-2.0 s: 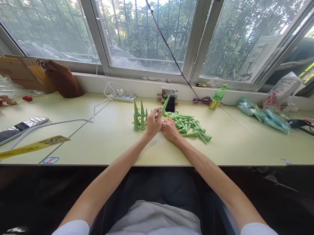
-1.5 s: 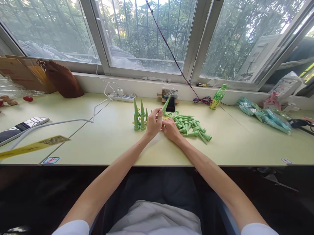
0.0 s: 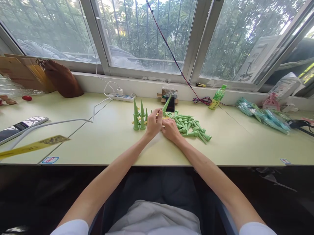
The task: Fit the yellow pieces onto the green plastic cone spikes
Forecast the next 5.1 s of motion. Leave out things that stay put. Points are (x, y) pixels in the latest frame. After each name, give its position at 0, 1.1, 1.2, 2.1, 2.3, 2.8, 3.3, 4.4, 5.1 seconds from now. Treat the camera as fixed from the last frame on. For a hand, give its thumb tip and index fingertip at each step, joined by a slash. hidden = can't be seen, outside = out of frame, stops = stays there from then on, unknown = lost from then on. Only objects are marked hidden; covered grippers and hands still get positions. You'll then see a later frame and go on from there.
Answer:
green plastic cone spike: (165, 107) (165, 107) (165, 107) (166, 111) (167, 112) (168, 113) (167, 114) (165, 112) (165, 111)
left hand: (163, 110)/(164, 110) (163, 110)/(165, 110) (163, 111)/(165, 111) (164, 113)/(165, 117) (166, 114)/(165, 118) (167, 114)/(167, 118) (168, 115)/(167, 118) (166, 117)/(166, 114) (166, 117)/(166, 115)
right hand: (161, 126)/(160, 126) (162, 127)/(159, 129) (163, 127)/(159, 128) (174, 115)/(170, 113) (173, 115)/(170, 114) (175, 114)/(171, 114) (174, 115)/(172, 115) (171, 117)/(167, 113) (170, 117)/(167, 115)

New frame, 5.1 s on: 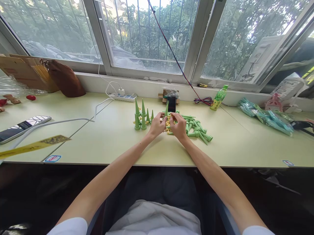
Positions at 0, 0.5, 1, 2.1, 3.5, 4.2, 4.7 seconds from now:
green plastic cone spike: (166, 111) (166, 112) (166, 112) (168, 114) (170, 117) (171, 123) (169, 121)
left hand: (167, 117)/(167, 115) (167, 116)/(168, 116) (168, 116)/(168, 115) (170, 119)/(170, 116) (170, 114)/(167, 120) (173, 119)/(169, 118) (170, 123)/(171, 116)

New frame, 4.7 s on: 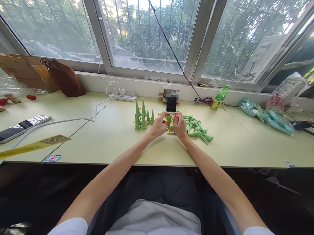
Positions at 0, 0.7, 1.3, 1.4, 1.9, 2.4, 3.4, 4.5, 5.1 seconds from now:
green plastic cone spike: (170, 121) (171, 114) (170, 117) (170, 119) (171, 118) (170, 115) (167, 117) (171, 122) (171, 117)
left hand: (170, 122)/(171, 116) (174, 118)/(169, 112) (169, 113)/(167, 116) (170, 115)/(168, 116) (172, 121)/(172, 111) (168, 113)/(168, 119) (168, 115)/(167, 121) (171, 118)/(169, 116) (171, 121)/(172, 115)

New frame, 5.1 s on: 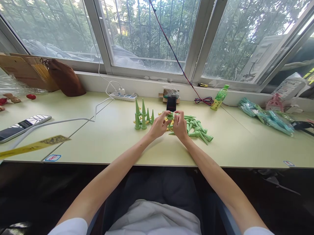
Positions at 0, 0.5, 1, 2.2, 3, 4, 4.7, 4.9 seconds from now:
left hand: (171, 122)/(172, 115) (168, 112)/(168, 119) (169, 112)/(171, 125) (174, 119)/(175, 115) (172, 123)/(176, 117) (171, 114)/(169, 120) (173, 119)/(172, 116) (172, 120)/(172, 115)

